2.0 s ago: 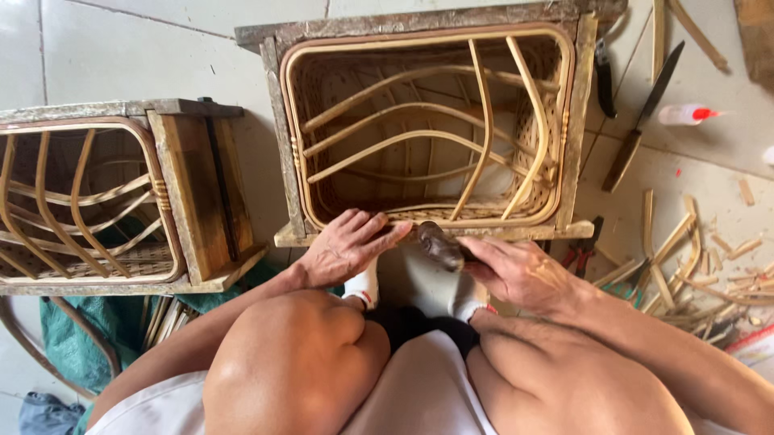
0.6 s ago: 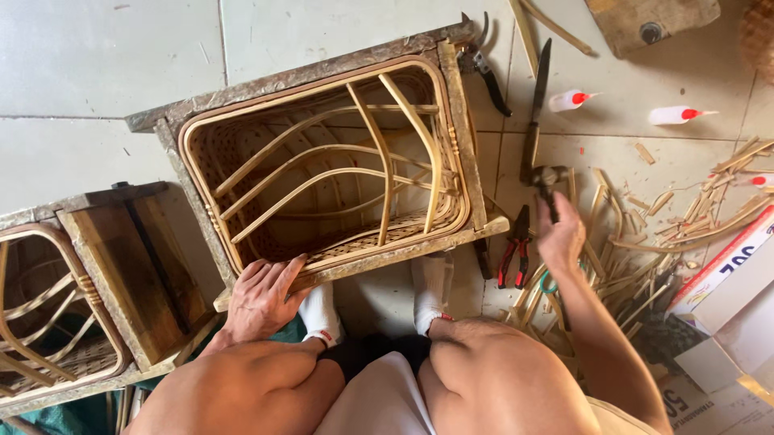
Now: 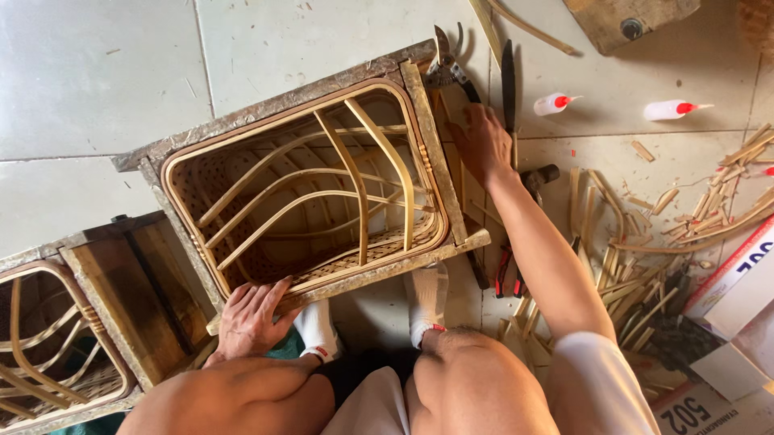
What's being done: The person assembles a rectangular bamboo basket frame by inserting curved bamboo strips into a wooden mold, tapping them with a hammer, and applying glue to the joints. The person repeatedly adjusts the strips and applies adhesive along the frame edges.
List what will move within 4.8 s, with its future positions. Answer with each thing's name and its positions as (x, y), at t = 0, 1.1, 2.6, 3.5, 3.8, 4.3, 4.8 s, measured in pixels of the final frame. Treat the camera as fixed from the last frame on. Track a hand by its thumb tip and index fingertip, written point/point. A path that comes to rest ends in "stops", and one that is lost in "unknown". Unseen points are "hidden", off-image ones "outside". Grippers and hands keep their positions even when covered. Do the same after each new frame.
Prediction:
curved bamboo strip: hidden (287, 192) (318, 187) (293, 190) stops
curved bamboo strip: (485, 22) (485, 22) (485, 22) (462, 52) (263, 193) (261, 205) (280, 213)
left hand: (299, 309)/(286, 275) (305, 307)/(290, 277) (267, 140)/(272, 105) (282, 312)/(266, 284) (296, 321)/(280, 290) (273, 301)/(252, 275) (191, 171)/(223, 140)
right hand: (450, 121)/(465, 114) (304, 140)/(301, 112) (306, 178)/(308, 130) outside (259, 162)/(243, 125) (251, 176)/(244, 145) (253, 185)/(246, 159)

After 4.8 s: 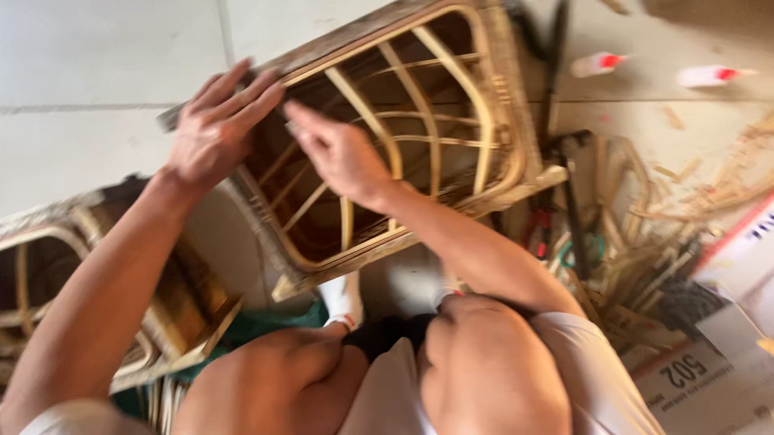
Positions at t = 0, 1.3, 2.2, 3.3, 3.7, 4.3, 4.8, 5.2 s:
woven basket in wooden mold: (375, 143) (342, 135) (310, 101) stops
dark metal hammer: (571, 193) (571, 193) (571, 193) (563, 211) (489, 232) (240, 250) (184, 174) (132, 55)
curved bamboo strip: (333, 169) (283, 47) stops
left hand: (240, 118)/(283, 85) (301, 278)/(302, 249) (237, 157)/(195, 134) (249, 214)/(235, 185) (228, 234)/(248, 211) (228, 242)/(255, 217) (265, 238)/(245, 211) (331, 263)/(293, 237)
right hand: (306, 138)/(296, 111) (503, 180)/(503, 188) (485, 111)/(487, 107) (556, 206)/(563, 214) (487, 245)/(486, 230) (281, 251)/(261, 222) (222, 179)/(205, 150) (162, 69)/(162, 53)

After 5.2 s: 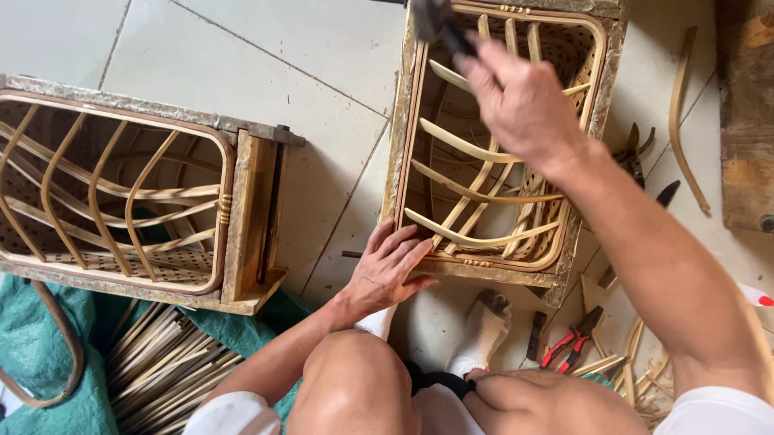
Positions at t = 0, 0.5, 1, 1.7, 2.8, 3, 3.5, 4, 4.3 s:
dark metal hammer: (466, 51) (460, 7) (537, 53) (605, 61) (721, 76) (731, 72) (718, 92) (701, 156) (708, 117)
right hand: (466, 69)/(455, 56) (452, 15)/(454, 27) outside/(497, 16) outside/(536, 2) (683, 48)/(658, 50) (682, 51)/(656, 65) (667, 67)/(642, 81) (645, 153)/(639, 148) (651, 111)/(640, 124)

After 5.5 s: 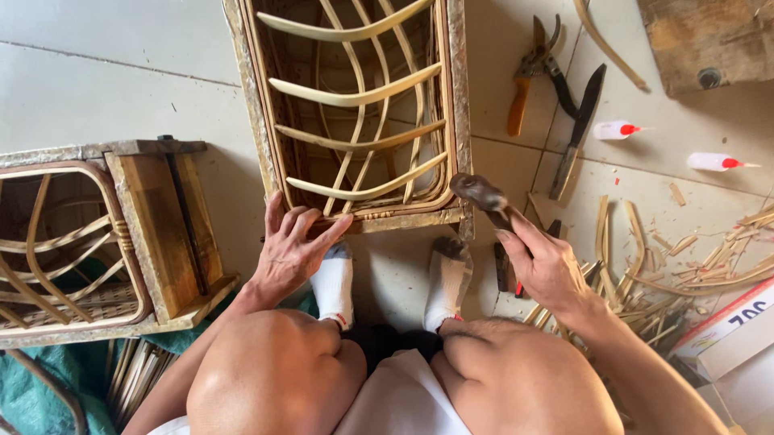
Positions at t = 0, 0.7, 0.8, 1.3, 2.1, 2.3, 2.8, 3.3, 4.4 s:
dark metal hammer: (505, 225) (426, 253) (411, 252) (315, 244) (276, 187) (294, 166) (511, 122) (511, 91) (558, 154)
left hand: (320, 241)/(348, 219) (313, 232)/(290, 197) (283, 218)/(258, 186) (225, 201)/(269, 187) (232, 199)/(277, 187) (257, 205)/(270, 191) (338, 243)/(317, 207) (338, 250)/(320, 215) (211, 119)/(204, 101)
right hand: (502, 237)/(503, 207) (437, 268)/(420, 232) (418, 269)/(400, 231) (324, 265)/(300, 227) (285, 185)/(271, 153) (299, 172)/(292, 143) (506, 131)/(503, 112) (509, 98)/(506, 104) (555, 180)/(560, 171)

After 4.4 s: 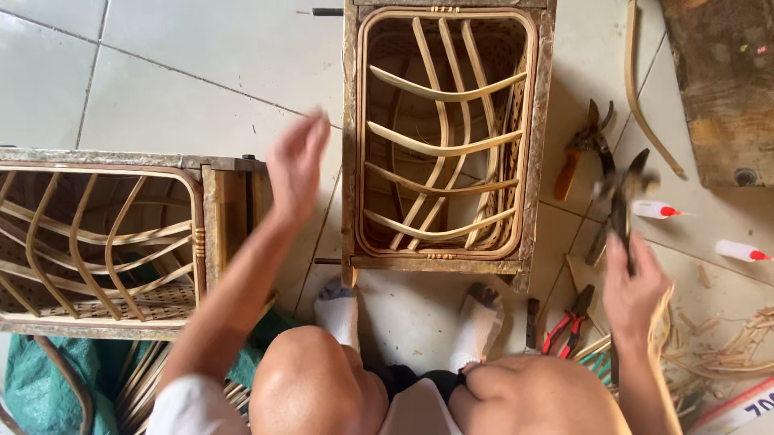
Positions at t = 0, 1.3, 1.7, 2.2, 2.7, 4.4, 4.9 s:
woven basket in wooden mold: (445, 135) (454, 158) (461, 163) (461, 154) (464, 154) (438, 162) (414, 167)
dark metal hammer: (622, 224) (623, 343) stops
red and black pliers: (571, 323) (594, 339) (584, 187) (426, 69) (429, 60) (557, 287) (557, 287)
left hand: (332, 133)/(325, 118) (380, 68)/(361, 30) (387, 73)/(357, 34) (387, 72)/(352, 33) (392, 68)/(355, 29) (359, 238)/(354, 204) (277, 340)/(288, 323)
right hand: (614, 247)/(618, 240) (576, 351)/(599, 351) (571, 219)/(562, 205) (436, 94)/(446, 103) (441, 86)/(456, 90) (525, 277)/(543, 249) unknown

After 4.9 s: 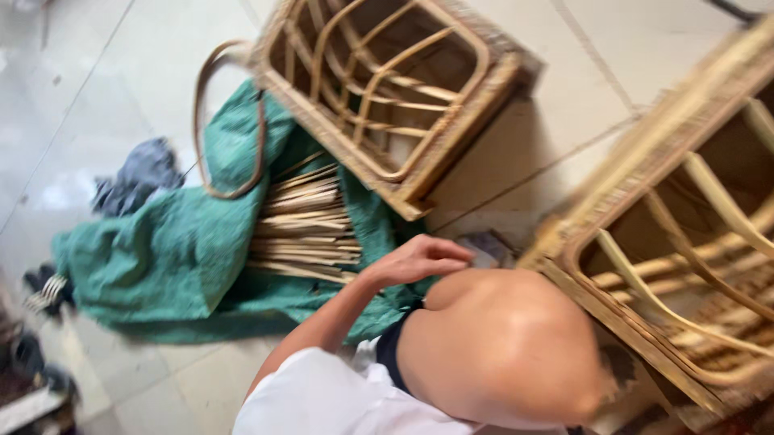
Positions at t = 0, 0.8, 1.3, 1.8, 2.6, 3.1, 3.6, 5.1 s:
brown rattan hoop: (230, 121) (527, 158) outside outside outside outside outside outside
left hand: (458, 264)/(468, 256) (448, 172)/(443, 151) (677, 225)/(685, 202) (737, 278)/(733, 259) (689, 318)/(746, 313) (685, 331)/(747, 331) (682, 341)/(763, 342) (611, 238)/(661, 241)

